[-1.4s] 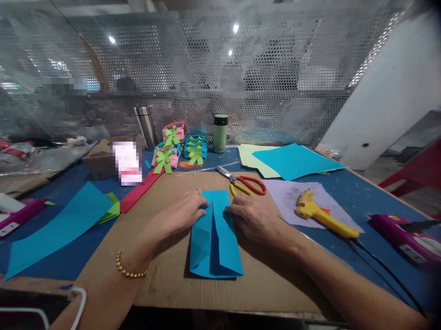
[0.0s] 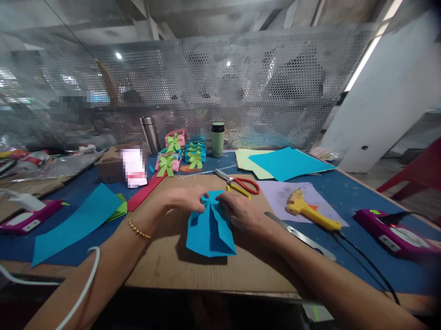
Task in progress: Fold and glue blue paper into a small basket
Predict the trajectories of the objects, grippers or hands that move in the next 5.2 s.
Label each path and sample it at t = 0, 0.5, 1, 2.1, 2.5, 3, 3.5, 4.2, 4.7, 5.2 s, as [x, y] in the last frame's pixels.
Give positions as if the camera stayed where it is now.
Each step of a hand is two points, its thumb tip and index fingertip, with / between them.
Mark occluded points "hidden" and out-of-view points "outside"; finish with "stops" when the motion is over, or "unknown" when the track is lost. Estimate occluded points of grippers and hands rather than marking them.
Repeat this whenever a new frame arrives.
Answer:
folded blue paper: [211, 227] [210, 219] [212, 232] [215, 232] [217, 232] [217, 229] [219, 229] [216, 224] [216, 221] [217, 216]
left hand: [201, 210]/[209, 206] [196, 206]/[201, 208] [196, 200]/[198, 203] [188, 210]/[189, 207] stops
right hand: [225, 205]/[217, 203] [221, 199]/[216, 201] [210, 203]/[205, 206] [204, 203]/[207, 203] [202, 204]/[207, 201] [203, 204]/[205, 197] [203, 203]/[204, 195] [203, 202]/[204, 195] [209, 196]/[208, 195] [208, 191]/[204, 189]

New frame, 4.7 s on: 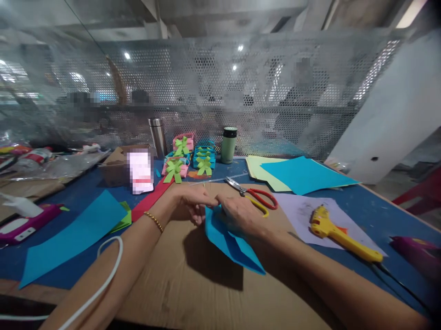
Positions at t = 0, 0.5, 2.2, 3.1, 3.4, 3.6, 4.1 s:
folded blue paper: [230, 240] [231, 234] [225, 237] [227, 263] [223, 250] [224, 248] [230, 243]
left hand: [221, 209]/[207, 214] [210, 212]/[213, 210] unknown
right hand: [222, 210]/[220, 208] [222, 205]/[217, 202] [248, 211]/[246, 218] [244, 221]/[240, 226] stops

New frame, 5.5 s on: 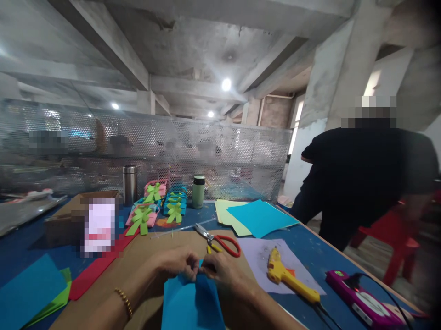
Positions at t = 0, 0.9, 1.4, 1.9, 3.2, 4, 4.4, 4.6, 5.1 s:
folded blue paper: [192, 307] [196, 313] [198, 309] [194, 310] outside outside outside [189, 326] [189, 317]
left hand: [192, 282]/[193, 276] [189, 278]/[193, 277] [188, 277]/[194, 275] [184, 278]/[192, 274] [189, 284]/[189, 273] [198, 288]/[193, 276] stops
right hand: [203, 271]/[207, 277] [197, 259]/[204, 269] [203, 276]/[205, 278] [201, 278]/[202, 279] outside [223, 314]/[225, 318] [220, 306]/[224, 316] [219, 309]/[225, 319] [218, 302]/[221, 313]

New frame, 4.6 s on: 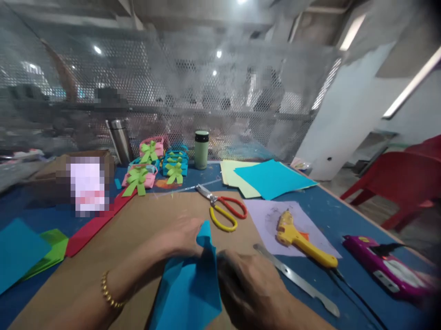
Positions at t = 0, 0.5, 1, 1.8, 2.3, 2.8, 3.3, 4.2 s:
folded blue paper: [189, 287] [190, 277] [190, 280] [197, 285] [200, 273] [207, 249] stops
left hand: [207, 254]/[199, 240] [204, 253]/[197, 241] [203, 253]/[196, 240] [191, 247]/[192, 240] [185, 244]/[193, 238] [184, 238]/[188, 234] [184, 239]/[184, 233] [185, 238]/[185, 230]
right hand: [222, 274]/[228, 282] [222, 268]/[224, 275] [223, 268]/[220, 273] [221, 250]/[218, 253] [202, 238]/[204, 240] [198, 236]/[202, 234] [196, 240]/[205, 226] [203, 232]/[203, 222]

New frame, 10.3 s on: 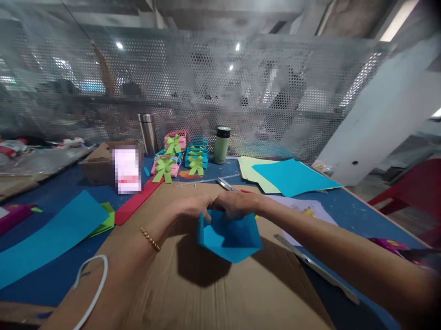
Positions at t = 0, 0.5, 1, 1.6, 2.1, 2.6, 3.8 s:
folded blue paper: [228, 237] [225, 237] [224, 237] [226, 237] [229, 240] [233, 247] [231, 242]
right hand: [227, 219]/[221, 217] [227, 219]/[224, 218] [228, 219]/[222, 218] [228, 216]/[222, 216] [227, 217]/[217, 217] [235, 229]/[231, 235] [228, 226]/[229, 232]

